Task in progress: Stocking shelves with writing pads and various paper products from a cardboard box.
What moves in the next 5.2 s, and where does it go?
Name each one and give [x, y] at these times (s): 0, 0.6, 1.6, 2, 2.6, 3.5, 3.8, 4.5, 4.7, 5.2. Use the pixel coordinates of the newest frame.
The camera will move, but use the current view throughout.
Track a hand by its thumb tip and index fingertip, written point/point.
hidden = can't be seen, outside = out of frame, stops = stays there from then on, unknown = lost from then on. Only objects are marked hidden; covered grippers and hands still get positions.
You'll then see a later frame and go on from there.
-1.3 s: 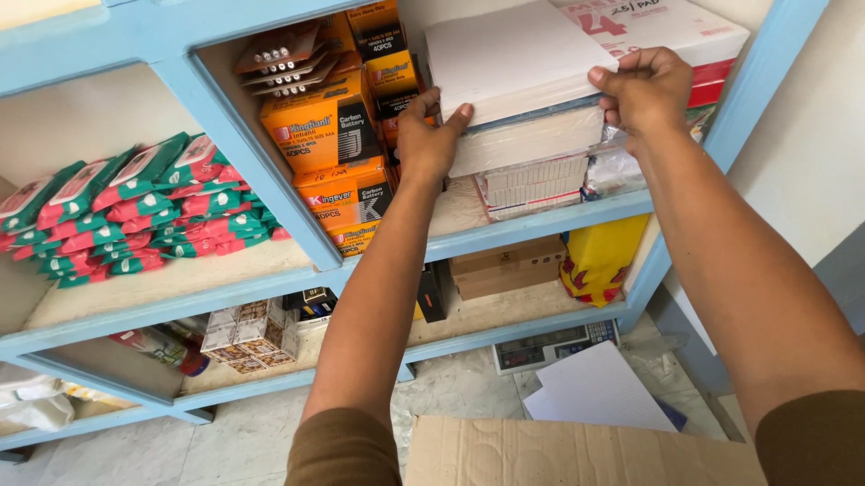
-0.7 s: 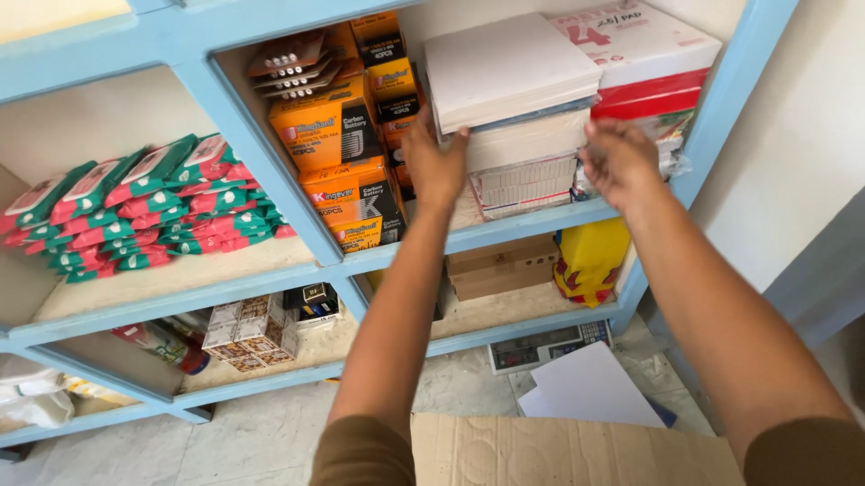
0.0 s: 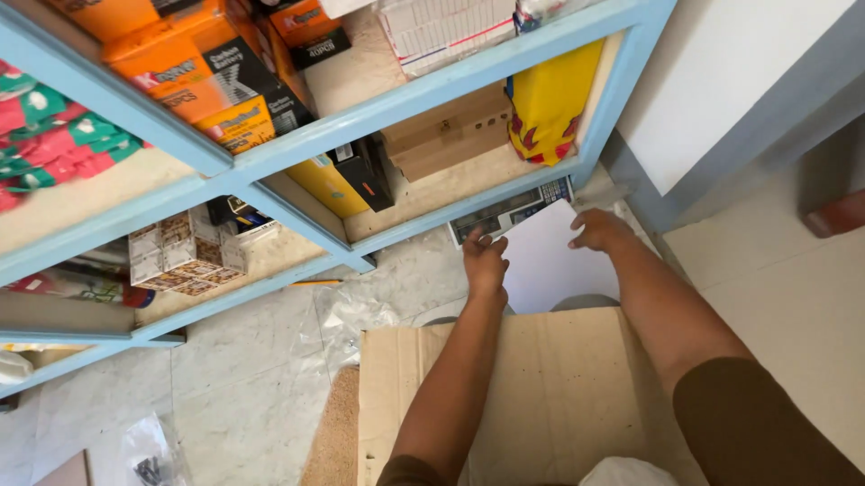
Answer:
white lined writing pad: [554, 261] [554, 261] [554, 261] [554, 261] [547, 257] [520, 212] [567, 169] [546, 273] [522, 240] outside
left hand: [504, 239]/[483, 226] [503, 243]/[491, 230] [512, 248]/[508, 237] [513, 237]/[509, 228] [516, 240]/[511, 232] [551, 264]/[549, 272] [554, 249]/[532, 237] [472, 309]/[468, 267] [438, 275]/[438, 237] [288, 48]/outside
right hand: [570, 249]/[574, 228] [607, 286]/[614, 263] [598, 240]/[592, 215] [562, 231]/[533, 204] [550, 231]/[534, 215] [602, 204]/[608, 183] [631, 212]/[661, 181] [677, 270]/[642, 244] [664, 250]/[639, 190] outside

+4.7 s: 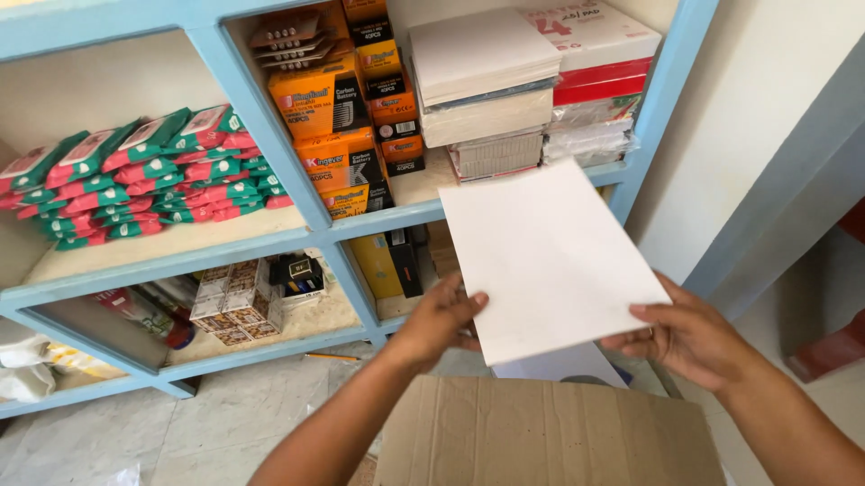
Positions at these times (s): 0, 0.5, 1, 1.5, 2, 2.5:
white lined writing pad: [550, 259] [513, 100] [504, 89] [505, 81] [495, 64] [494, 52]
left hand: [487, 295]/[484, 280] [447, 151]/[440, 132] [441, 145]/[415, 121] [454, 140]/[423, 114] [444, 125]/[415, 102] [446, 114]/[421, 96]
right hand: [635, 303]/[621, 272] [589, 151]/[577, 127] [576, 117]/[572, 102] [581, 120]/[596, 80] [576, 98]/[583, 77] [575, 84]/[581, 64]

